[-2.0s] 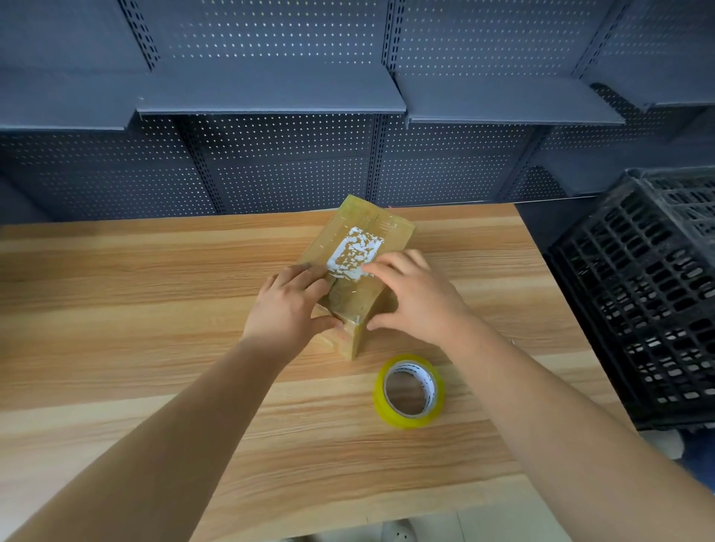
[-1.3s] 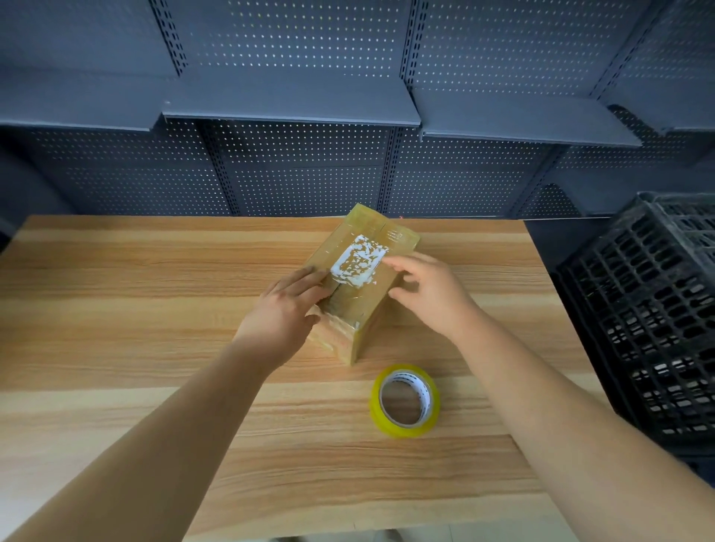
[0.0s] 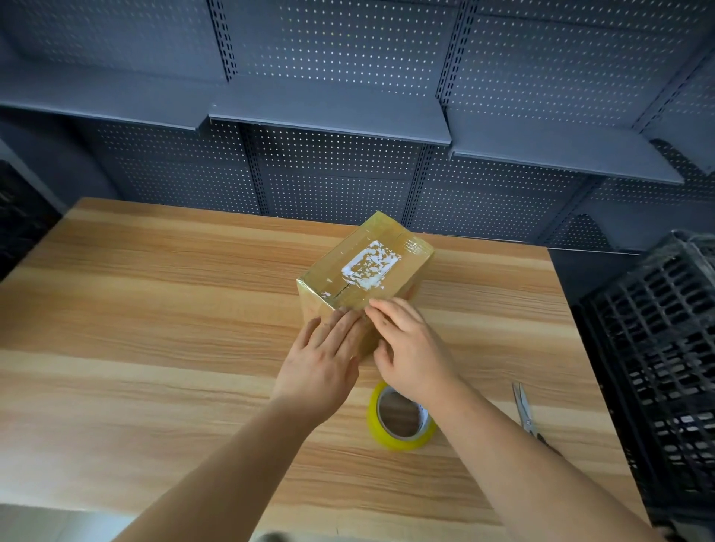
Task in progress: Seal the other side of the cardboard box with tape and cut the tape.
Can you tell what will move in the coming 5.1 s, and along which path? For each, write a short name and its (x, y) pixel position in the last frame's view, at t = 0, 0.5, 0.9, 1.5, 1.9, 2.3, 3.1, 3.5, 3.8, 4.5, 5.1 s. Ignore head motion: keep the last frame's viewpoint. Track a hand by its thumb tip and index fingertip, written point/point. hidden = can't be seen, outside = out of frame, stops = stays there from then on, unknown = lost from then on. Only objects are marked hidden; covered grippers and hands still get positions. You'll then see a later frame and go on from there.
cardboard box with torn white label: (363, 279) (365, 277) (344, 273) (342, 276) (345, 276) (368, 288) (360, 297) (327, 283) (296, 283) stops
left hand: (351, 355)/(359, 318) (353, 340)/(350, 309) (345, 351)/(351, 324) (324, 332)/(339, 309) (318, 326)/(339, 300) (323, 328)/(325, 295) (308, 354)/(310, 329) (293, 324)/(299, 304) (297, 331)/(306, 311) (291, 331)/(307, 313) (289, 329)/(309, 311)
right hand: (385, 340)/(369, 309) (386, 331)/(375, 298) (377, 328)/(365, 296) (360, 330)/(361, 312) (350, 336)/(373, 302) (329, 327)/(341, 294) (328, 346)/(341, 324) (316, 329)/(328, 304) (318, 348)/(320, 327) (324, 348)/(335, 317) (316, 334)/(330, 301)

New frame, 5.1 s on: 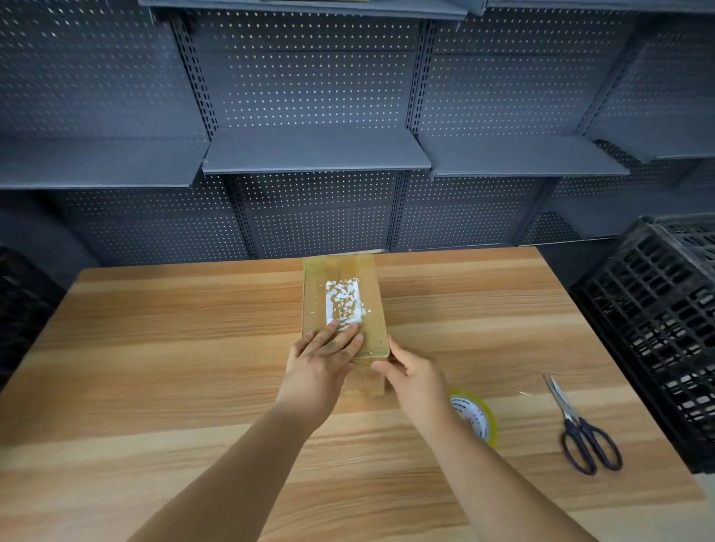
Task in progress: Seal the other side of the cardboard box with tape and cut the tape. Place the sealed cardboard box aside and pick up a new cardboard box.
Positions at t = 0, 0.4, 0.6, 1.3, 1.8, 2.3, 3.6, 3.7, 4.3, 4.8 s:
cardboard box with torn white label: (344, 317) (363, 326) (365, 323) (367, 322) (328, 317) (327, 318) (517, 268) (531, 266) (542, 258) (542, 258)
left hand: (349, 363)/(360, 342) (331, 389)/(303, 341) (338, 372)/(328, 335) (331, 365)/(318, 341) (341, 367)/(335, 338) (316, 355)/(312, 307) (537, 294)/(535, 272) (554, 285)/(553, 266) (493, 263)/(472, 239) outside
right hand: (374, 363)/(380, 329) (361, 370)/(361, 335) (360, 378)/(361, 347) (366, 373)/(365, 347) (357, 365)/(361, 331) (352, 353)/(366, 314) (587, 292)/(584, 277) (600, 287)/(596, 275) (545, 257)/(547, 235) (12, 441)/(45, 347)

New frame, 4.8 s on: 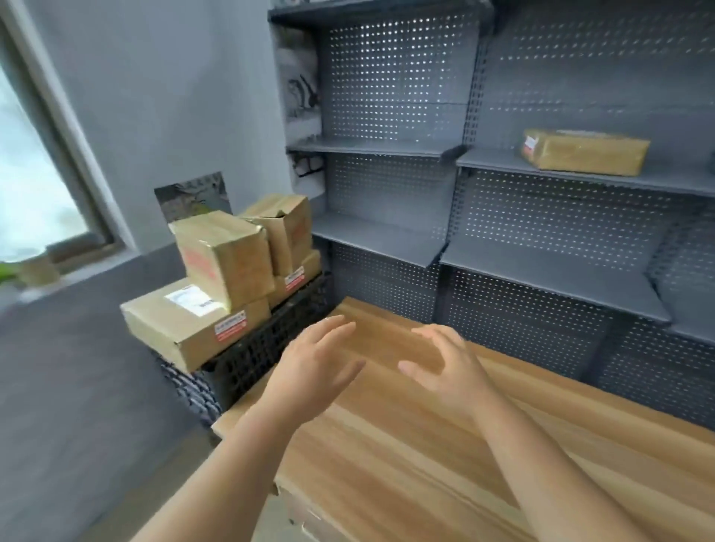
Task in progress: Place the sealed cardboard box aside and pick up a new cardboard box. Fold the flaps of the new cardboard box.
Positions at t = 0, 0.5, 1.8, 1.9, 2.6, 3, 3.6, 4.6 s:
cardboard box with split top seam: (227, 257) (227, 257) (386, 352) (430, 375) (545, 432) stops
left hand: (364, 357)/(353, 322) (207, 294)/(198, 267) (372, 362)/(374, 334) (417, 381)/(419, 352) (530, 476)/(528, 444) (549, 473)/(542, 454) (564, 494)/(575, 480) (562, 496)/(583, 481)
right hand: (399, 359)/(409, 327) (256, 285)/(263, 267) (400, 370)/(413, 365) (449, 403)/(462, 399) (568, 499)/(588, 507) (577, 497)/(588, 483) (596, 500)/(581, 479) (589, 483)/(584, 473)

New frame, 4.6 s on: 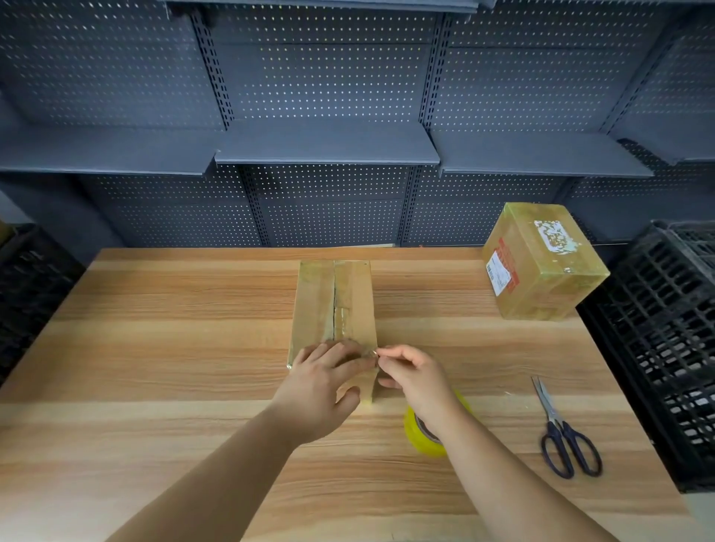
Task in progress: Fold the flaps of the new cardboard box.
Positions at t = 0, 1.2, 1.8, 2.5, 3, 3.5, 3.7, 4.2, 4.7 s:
left hand: (355, 389)/(372, 362) (352, 385)/(359, 355) (353, 386)/(360, 357) (348, 393)/(362, 367) (359, 399)/(371, 364) (353, 391)/(359, 356) (350, 376)/(355, 363) (347, 374)/(354, 367) (349, 374)/(360, 356)
right hand: (379, 360)/(372, 353) (369, 356)/(379, 361) (363, 362)/(378, 363) (370, 362)/(378, 367) (379, 366)/(377, 369) (376, 357)/(376, 364) (366, 364)/(379, 367) (366, 346)/(380, 360) (366, 360)/(382, 369)

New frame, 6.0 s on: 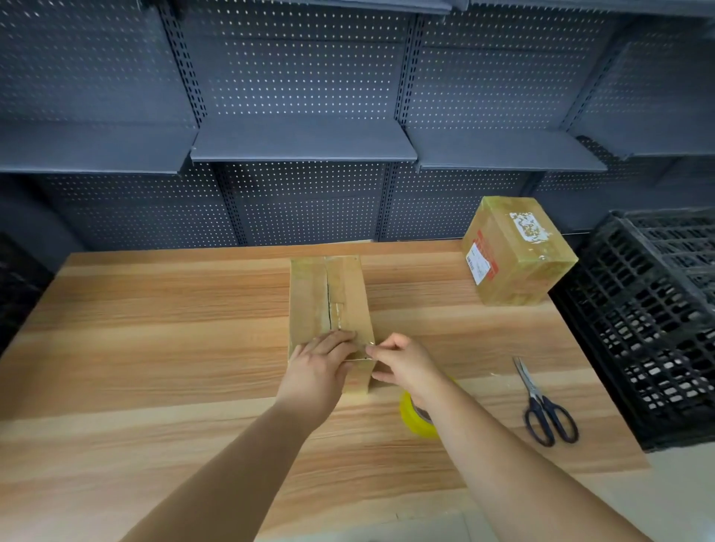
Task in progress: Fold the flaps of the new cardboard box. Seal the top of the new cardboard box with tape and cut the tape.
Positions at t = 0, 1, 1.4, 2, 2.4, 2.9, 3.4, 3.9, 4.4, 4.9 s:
yellow tape roll: (425, 410) (441, 399) (436, 397) (420, 418) (383, 436) (381, 434) (385, 435) (372, 448) (376, 438) (385, 435)
left hand: (345, 368)/(356, 350) (457, 425)/(457, 400) (457, 417)/(452, 393) (431, 419)/(413, 406) (383, 409)/(377, 420) (393, 429)/(372, 412) (404, 429)/(389, 421) (382, 425)/(377, 436) (387, 427)/(379, 421) (390, 417)/(386, 416)
right hand: (364, 348)/(377, 354) (480, 398)/(477, 399) (469, 403)/(459, 361) (429, 384)/(424, 387) (406, 388)/(405, 393) (387, 361)/(390, 366) (391, 338)/(393, 341) (376, 331)/(375, 337) (369, 314)/(362, 304) (368, 306)/(366, 310)

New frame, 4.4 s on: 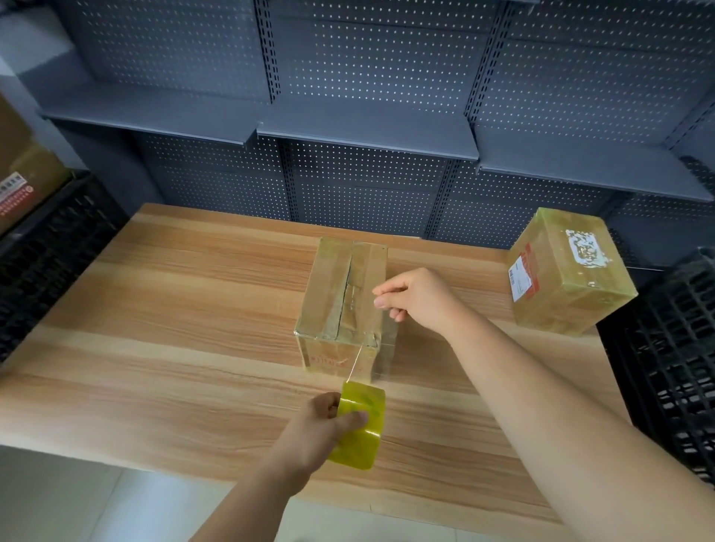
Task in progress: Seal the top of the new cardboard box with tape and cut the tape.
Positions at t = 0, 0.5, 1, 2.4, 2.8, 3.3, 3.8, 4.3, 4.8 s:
yellow tape roll: (359, 425) (369, 425) (361, 424) (365, 415) (369, 423) (374, 420) (372, 426) stops
dark-handled scissors: (561, 434) (561, 434) (561, 434) (561, 434) (554, 440) (568, 406) (457, 407) (431, 405) (424, 401)
left hand: (368, 417)/(365, 410) (377, 409)/(374, 408) (372, 411)/(369, 409) (378, 404)/(370, 401) (380, 408)/(367, 378) (376, 405)/(374, 383) (372, 410)/(366, 390) stops
right hand: (378, 303)/(374, 293) (380, 297)/(378, 300) (373, 298)/(371, 302) (372, 333)/(375, 296) (559, 455)/(567, 460) (556, 421)/(561, 431) (460, 437)/(468, 411) (432, 424)/(436, 410) (426, 419)/(429, 409)

